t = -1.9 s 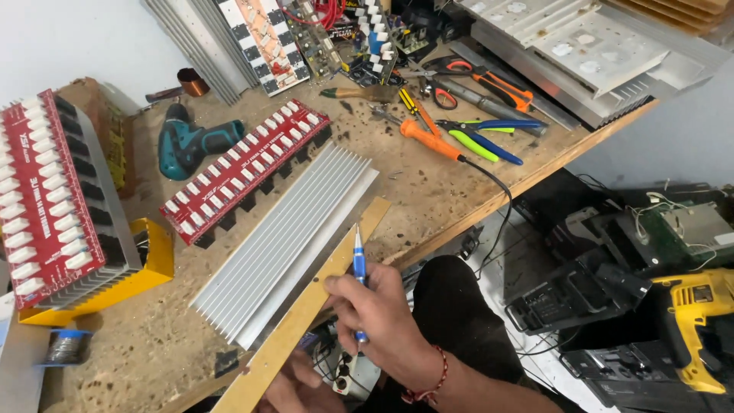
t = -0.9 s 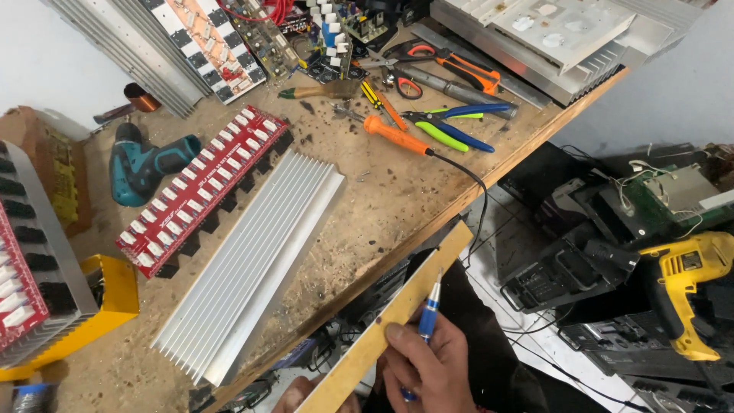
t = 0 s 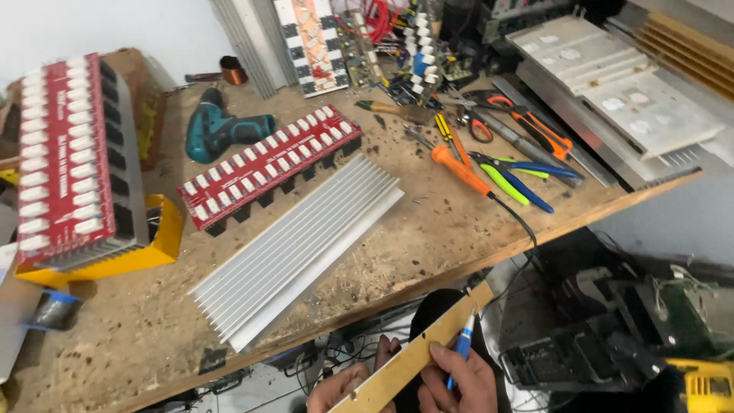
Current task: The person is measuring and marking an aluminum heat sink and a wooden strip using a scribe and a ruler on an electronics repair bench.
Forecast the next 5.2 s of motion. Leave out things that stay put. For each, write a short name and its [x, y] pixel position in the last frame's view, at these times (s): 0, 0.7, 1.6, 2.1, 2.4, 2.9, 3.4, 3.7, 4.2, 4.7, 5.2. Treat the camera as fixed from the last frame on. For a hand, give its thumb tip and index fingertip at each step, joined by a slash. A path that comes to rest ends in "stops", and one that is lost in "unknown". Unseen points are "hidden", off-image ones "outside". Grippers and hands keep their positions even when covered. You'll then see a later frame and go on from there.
gold metal strip: [407, 361] [363, 367] [476, 379] [496, 321] [425, 318] [369, 295] [366, 332] [365, 368] [372, 313] [343, 303] [381, 295]
blue and silver scribe: [463, 344] [423, 354] [545, 375] [552, 334] [465, 327] [459, 342] [387, 352] [393, 376] [390, 347] [452, 305] [426, 337]
left hand: [362, 370]/[354, 387] [296, 392]/[323, 408] [426, 241]/[438, 228] [395, 286]/[389, 261] [325, 397]/[302, 379] [264, 389]/[280, 367] [275, 377]/[279, 393] [280, 339]/[280, 305] outside/[345, 359] [289, 392]/[316, 379] [279, 389]/[312, 339]
right hand: [435, 338]/[437, 358] [404, 351]/[391, 367] [511, 368]/[518, 391] [519, 321]/[521, 346] [426, 321]/[441, 348] [419, 318]/[413, 347] [384, 344]/[360, 310] [378, 379]/[383, 378] [366, 335]/[382, 353] [411, 298]/[414, 297] [392, 328]/[378, 324]

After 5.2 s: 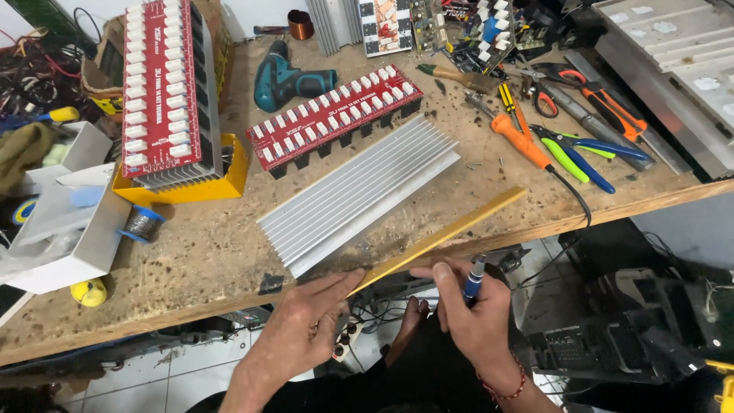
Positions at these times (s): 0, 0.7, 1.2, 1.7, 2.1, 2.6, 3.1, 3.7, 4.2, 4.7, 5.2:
gold metal strip: [432, 242] [404, 301] [419, 241] [394, 226] [388, 216] [387, 206] [374, 210] [358, 223] [341, 200] [341, 183] [341, 187]
blue and silver scribe: [473, 282] [443, 287] [447, 260] [419, 246] [400, 230] [494, 149] [471, 154] [479, 173] [483, 165] [479, 157] [477, 168]
finned aluminum heat sink: [358, 194] [358, 194] [358, 194] [358, 194] [358, 194] [358, 194] [361, 191] [355, 201] [342, 194] [342, 178] [344, 179]
left hand: [331, 310]/[365, 271] [352, 272]/[390, 255] [371, 309]/[355, 272] [322, 293]/[321, 275] [308, 265]/[310, 257] [307, 265]/[300, 255] [307, 262]/[279, 247] [268, 270]/[246, 257] [240, 238]/[223, 229] [244, 224]/[215, 213] [251, 235]/[216, 218]
right hand: [442, 269]/[427, 267] [409, 309]/[409, 321] [420, 245]/[416, 259] [392, 241]/[385, 251] [379, 233]/[380, 251] [477, 153]/[477, 167] [455, 155]/[452, 163] [460, 180]/[472, 200] [457, 169]/[456, 164] [455, 155]/[451, 163] [458, 157]/[469, 175]

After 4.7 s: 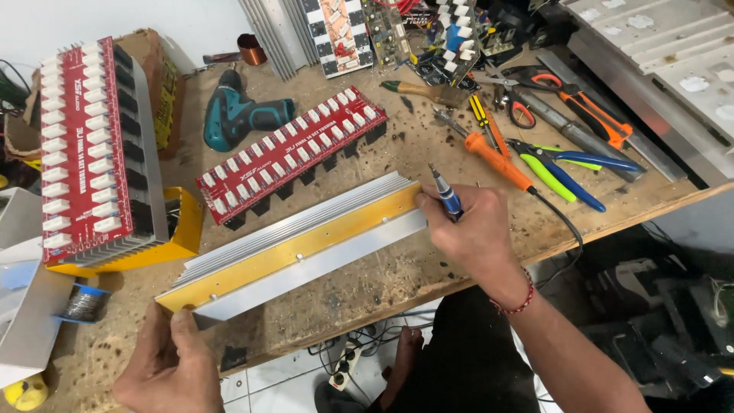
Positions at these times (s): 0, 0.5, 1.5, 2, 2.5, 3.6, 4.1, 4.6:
gold metal strip: [292, 248] [293, 253] [292, 250] [297, 257] [300, 253] [320, 299] [316, 307] [325, 306]
blue and silver scribe: [448, 198] [446, 215] [448, 217] [460, 216] [468, 216] [480, 269] [481, 280] [468, 269]
finned aluminum heat sink: [294, 241] [296, 243] [295, 242] [296, 250] [296, 248] [305, 272] [304, 281] [316, 273]
left hand: [184, 311]/[148, 302] [194, 320]/[153, 305] [188, 324]/[153, 310] [199, 330]/[161, 320] [197, 329]/[156, 318] [223, 365]/[171, 373] [222, 376]/[181, 374] [222, 364]/[189, 366]
right hand: [421, 199]/[418, 207] [423, 203]/[438, 224] [420, 199]/[420, 196] [421, 205]/[423, 190] [425, 202]/[428, 191] [430, 249]/[436, 236] [431, 269]/[436, 240] [431, 257]/[438, 232]

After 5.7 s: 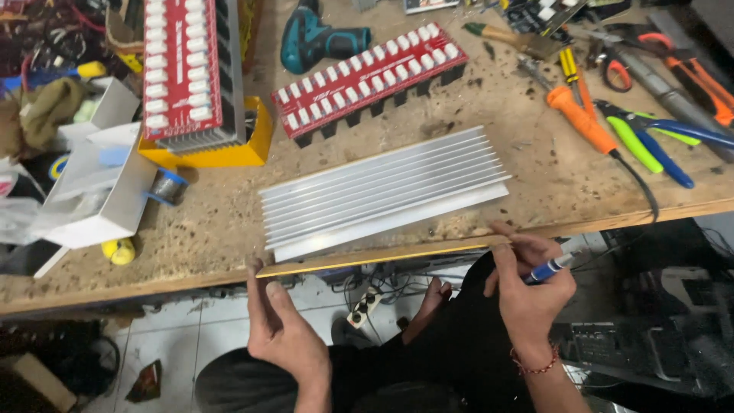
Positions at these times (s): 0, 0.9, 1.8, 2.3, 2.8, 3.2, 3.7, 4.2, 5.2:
gold metal strip: [381, 257] [283, 321] [401, 272] [417, 250] [402, 225] [390, 220] [386, 218] [389, 216] [400, 218]
blue and silver scribe: [544, 272] [476, 315] [543, 271] [566, 223] [544, 222] [539, 212] [528, 208] [535, 205] [543, 207]
left hand: [274, 285]/[248, 270] [247, 321]/[237, 291] [379, 295]/[398, 290] [374, 291]/[381, 255] [309, 256]/[291, 238] [306, 256]/[257, 234] [289, 256]/[260, 244] [295, 256]/[276, 250] [288, 255]/[272, 256]
right hand: [499, 242]/[506, 244] [436, 302]/[444, 307] [503, 257]/[501, 228] [513, 216]/[512, 212] [519, 189]/[522, 180] [499, 191]/[520, 177] [500, 188]/[516, 176] [502, 186]/[512, 187] [508, 187]/[516, 192]

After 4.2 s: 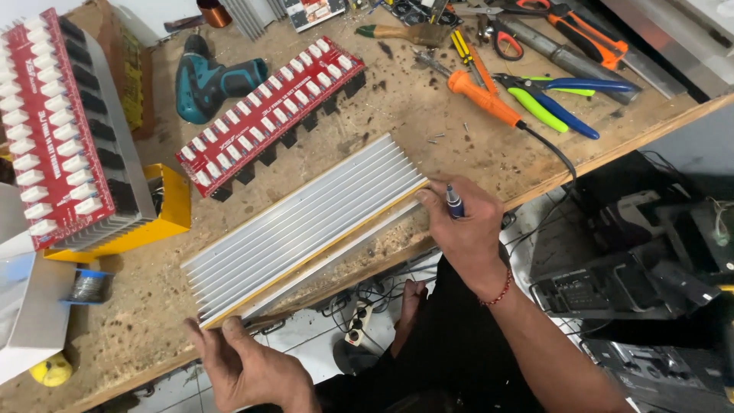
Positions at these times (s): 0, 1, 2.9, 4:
gold metal strip: [318, 252] [336, 246] [351, 242] [351, 242]
blue and silver scribe: [454, 202] [452, 204] [471, 142] [462, 153]
finned aluminum heat sink: [305, 229] [320, 222] [318, 228] [318, 228]
left hand: [232, 323]/[209, 325] [227, 322]/[209, 330] [297, 302]/[277, 269] [242, 318]/[266, 275]
right hand: [418, 192]/[429, 189] [432, 186]/[439, 189] [486, 159]/[462, 140] [472, 153]/[467, 151]

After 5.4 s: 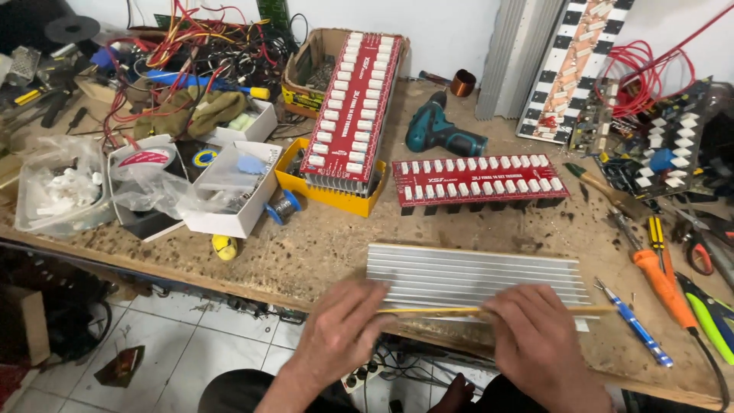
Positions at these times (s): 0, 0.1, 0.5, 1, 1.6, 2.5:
gold metal strip: [482, 310] [463, 283] [397, 231] [407, 239] [406, 241] [347, 260]
small brown hand tool: [435, 78] [435, 78] [435, 78] [426, 72] [431, 109] [447, 230]
left hand: [396, 316]/[390, 286] [364, 288]/[367, 274] [314, 236]/[329, 229] [327, 231]/[325, 242] [326, 228]/[325, 242] [262, 310]/[272, 312]
right hand: [489, 309]/[484, 306] [467, 279]/[457, 280] [433, 141]/[428, 156] [427, 76]/[429, 70] unknown

